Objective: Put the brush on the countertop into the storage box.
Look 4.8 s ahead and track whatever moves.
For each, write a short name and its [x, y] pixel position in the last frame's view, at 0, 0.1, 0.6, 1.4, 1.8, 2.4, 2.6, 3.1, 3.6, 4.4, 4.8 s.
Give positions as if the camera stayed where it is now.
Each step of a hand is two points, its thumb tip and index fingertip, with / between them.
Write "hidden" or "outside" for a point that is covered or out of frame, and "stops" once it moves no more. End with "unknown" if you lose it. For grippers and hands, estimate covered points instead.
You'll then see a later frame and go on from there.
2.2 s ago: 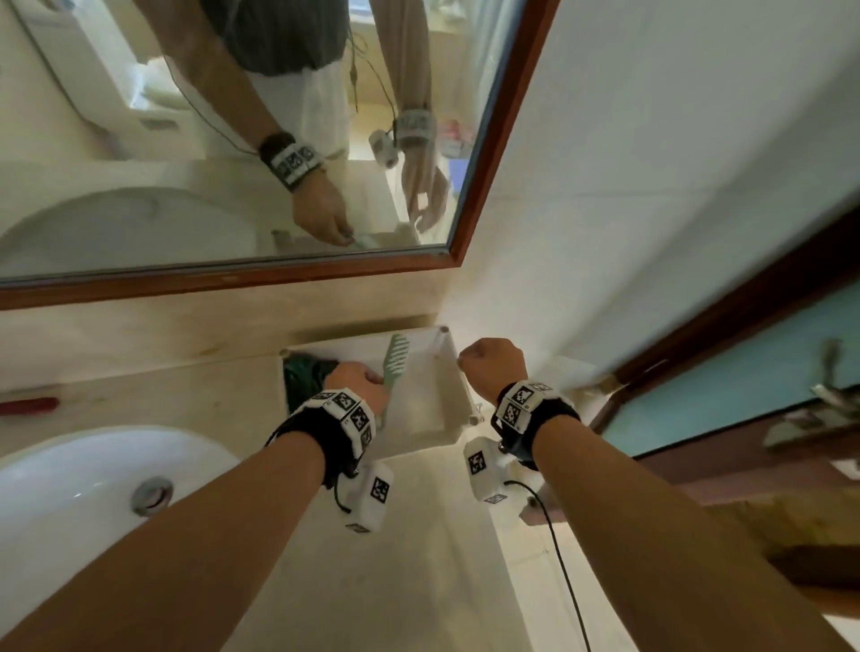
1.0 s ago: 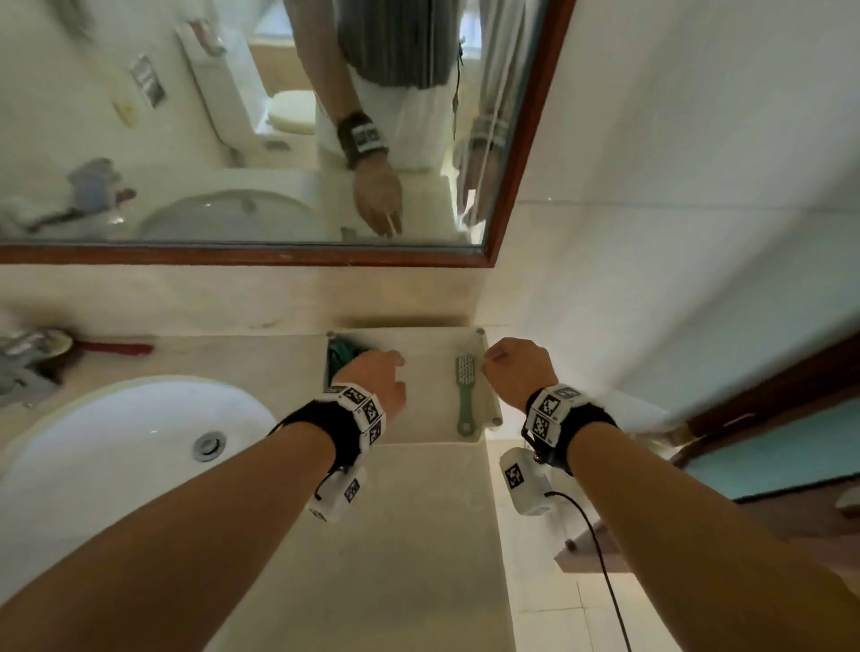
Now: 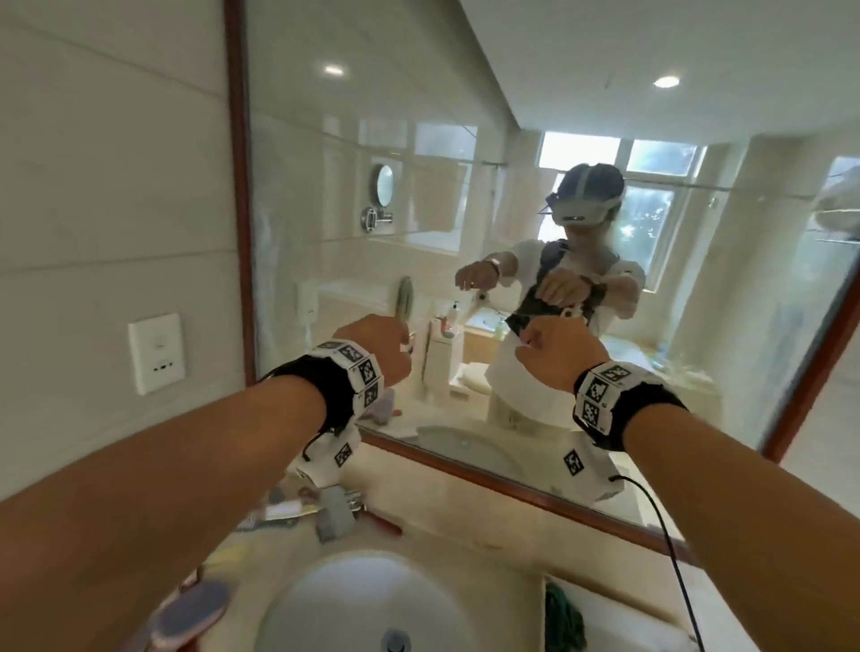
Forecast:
purple oval scrub brush with cream base: hidden outside outside outside [117, 644] [155, 467] [191, 394] [365, 370] [565, 470] [583, 566] [589, 641]
purple oval scrub brush with pink base: [189, 612] [189, 612] [189, 612] [189, 612] [168, 639] [221, 472] [258, 401] [432, 399] [646, 495] [642, 575] [641, 628]
left hand: [408, 352]/[408, 340] [353, 348]/[353, 337] [92, 387]/[95, 374] [117, 591]/[100, 572] outside/[110, 627] [157, 482]/[162, 452] [194, 419]/[197, 380] [369, 405]/[371, 353] [571, 509]/[573, 460] [594, 590]/[583, 550] outside/[592, 613]
right hand: [519, 347]/[521, 341] [459, 339]/[462, 335] [212, 349]/[215, 347] [169, 570]/[164, 547] [162, 649]/[162, 595] [192, 491]/[221, 449] [229, 421]/[257, 389] [413, 430]/[438, 386] [637, 530]/[655, 476] [636, 569]/[654, 565] [637, 612]/[660, 619]

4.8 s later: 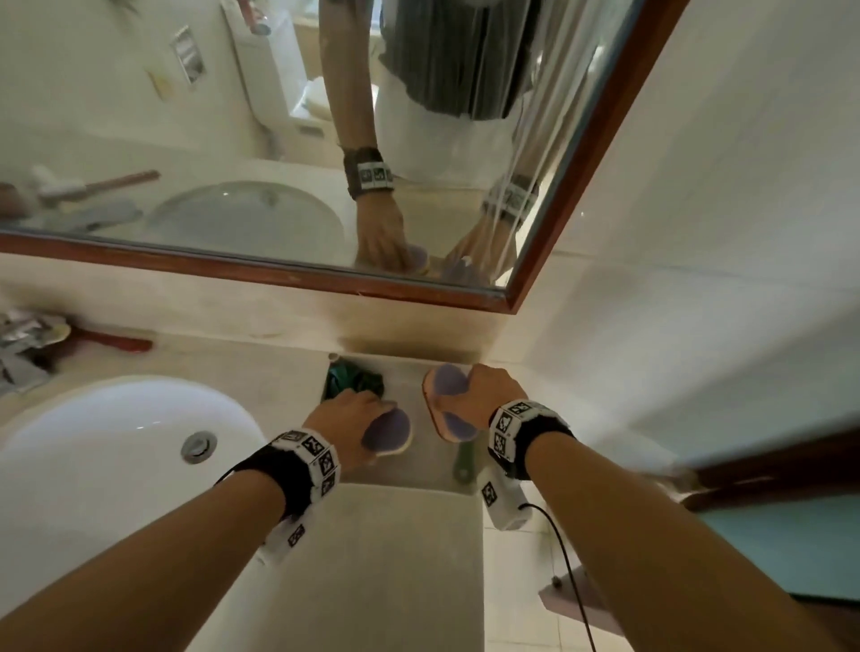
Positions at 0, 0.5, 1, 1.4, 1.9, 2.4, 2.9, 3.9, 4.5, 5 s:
purple oval scrub brush with cream base: [384, 432] [373, 455] [371, 458] [370, 459] [360, 456] stops
purple oval scrub brush with pink base: [450, 401] [417, 404] [392, 404] [390, 404] [396, 399] stops
left hand: [381, 457]/[392, 402] [366, 476]/[383, 432] [360, 473]/[372, 449] [357, 473]/[371, 452] [357, 427]/[364, 404] [277, 263]/[271, 269] unknown
right hand: [433, 400]/[466, 394] [400, 393]/[434, 395] [375, 393]/[402, 401] [378, 390]/[405, 401] [381, 385]/[411, 380] [397, 259]/[413, 241] outside unknown

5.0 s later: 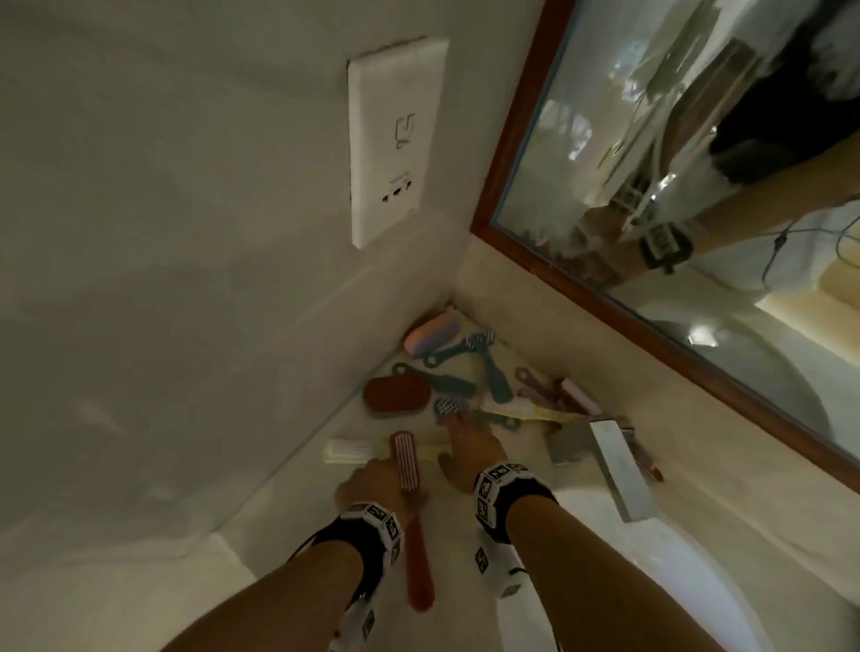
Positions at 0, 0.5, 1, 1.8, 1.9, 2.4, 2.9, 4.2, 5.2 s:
long red brush with white bristles: [414, 522] [396, 516] [383, 472] hidden hidden hidden hidden outside outside
long yellow brush with white bristles: [387, 452] [392, 454] [439, 422] hidden hidden hidden hidden outside outside
left hand: [431, 490]/[404, 483] [406, 497]/[392, 500] [385, 483]/[384, 480] outside unknown
right hand: [442, 456]/[439, 419] [430, 479]/[433, 459] [477, 462]/[471, 447] unknown

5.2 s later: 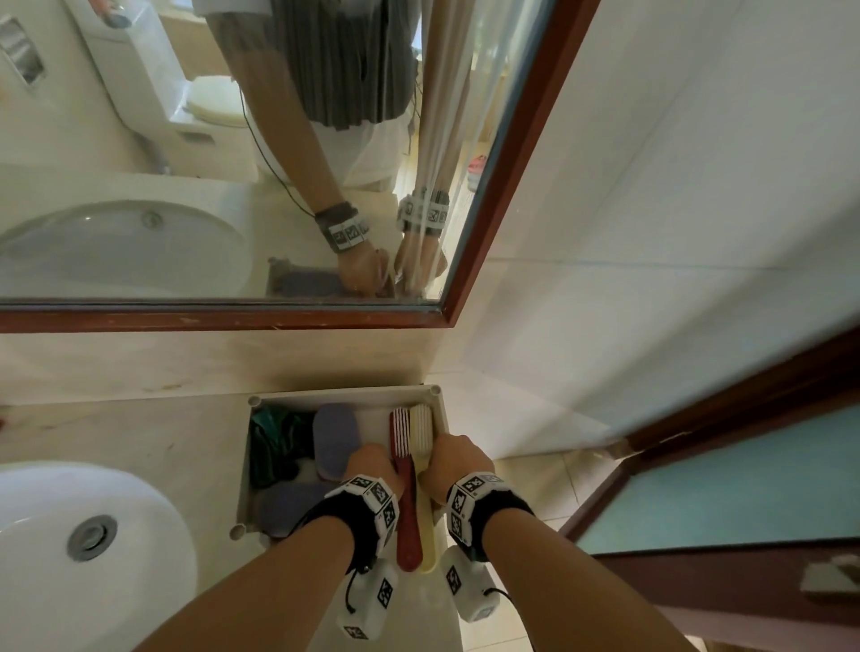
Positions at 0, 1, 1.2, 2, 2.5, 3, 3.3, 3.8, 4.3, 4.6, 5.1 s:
left hand: [405, 461]/[394, 476] [183, 134]/[183, 97] outside unknown
right hand: [425, 465]/[434, 464] [541, 74]/[541, 91] outside unknown

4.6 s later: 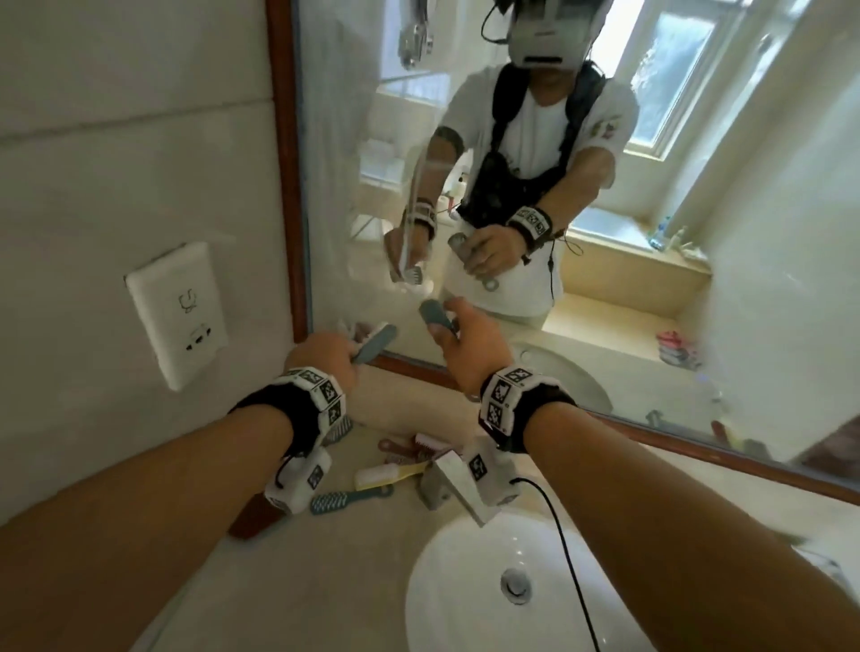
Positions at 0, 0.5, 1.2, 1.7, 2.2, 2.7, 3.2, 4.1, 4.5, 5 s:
small teal handled brush: [367, 350] [574, 239] outside outside outside [818, 604] [817, 600] hidden hidden hidden
small teal handled brush: [445, 331] [685, 242] outside outside outside [846, 604] [833, 602] stops
left hand: [351, 363]/[354, 366] [554, 265]/[551, 271] outside outside outside [828, 620]/[815, 617] [841, 636]/[831, 626] outside outside [843, 383]/[778, 346]
right hand: [434, 324]/[441, 306] [716, 247]/[707, 211] outside outside outside outside outside outside outside outside

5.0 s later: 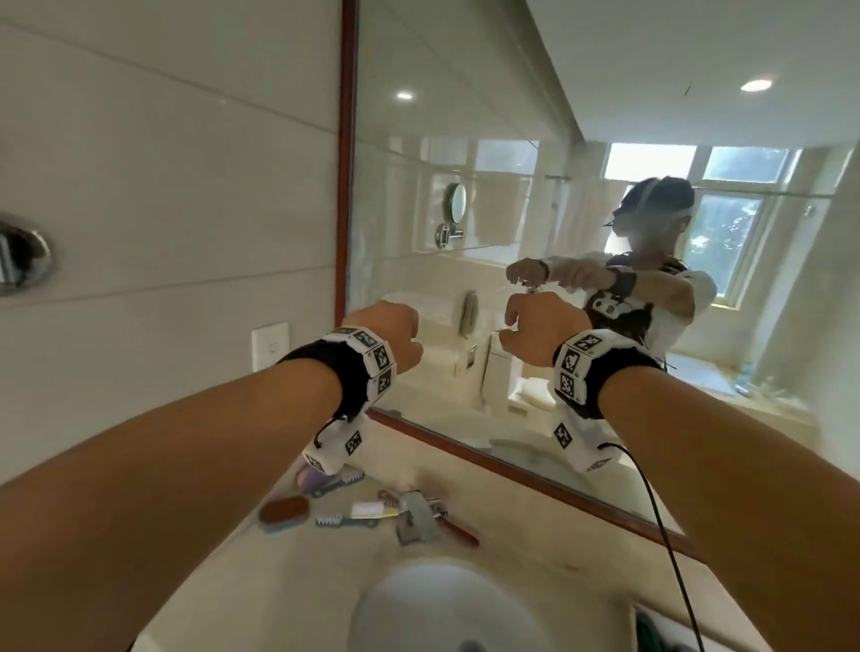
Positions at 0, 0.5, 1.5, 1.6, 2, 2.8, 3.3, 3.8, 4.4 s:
brown oval scrub brush: [284, 512] [284, 512] [284, 512] [284, 510] [284, 521] [285, 426] [318, 319] [468, 310] [709, 401]
long yellow brush with white bristles: [382, 511] [382, 511] [382, 511] [382, 511] [369, 521] [355, 420] [410, 310] [576, 309] outside
left hand: [419, 342]/[413, 336] [267, 360]/[264, 353] [290, 496]/[282, 489] [284, 510]/[281, 499] [280, 523]/[282, 514] [294, 428]/[281, 422] [322, 336]/[321, 311] [468, 335]/[464, 294] [720, 432]/[702, 380]
right hand: [502, 331]/[508, 324] [326, 343]/[331, 341] [355, 504]/[359, 488] [358, 512]/[363, 497] [363, 513]/[367, 499] [352, 418]/[345, 407] [398, 312]/[401, 309] [557, 309]/[569, 304] outside

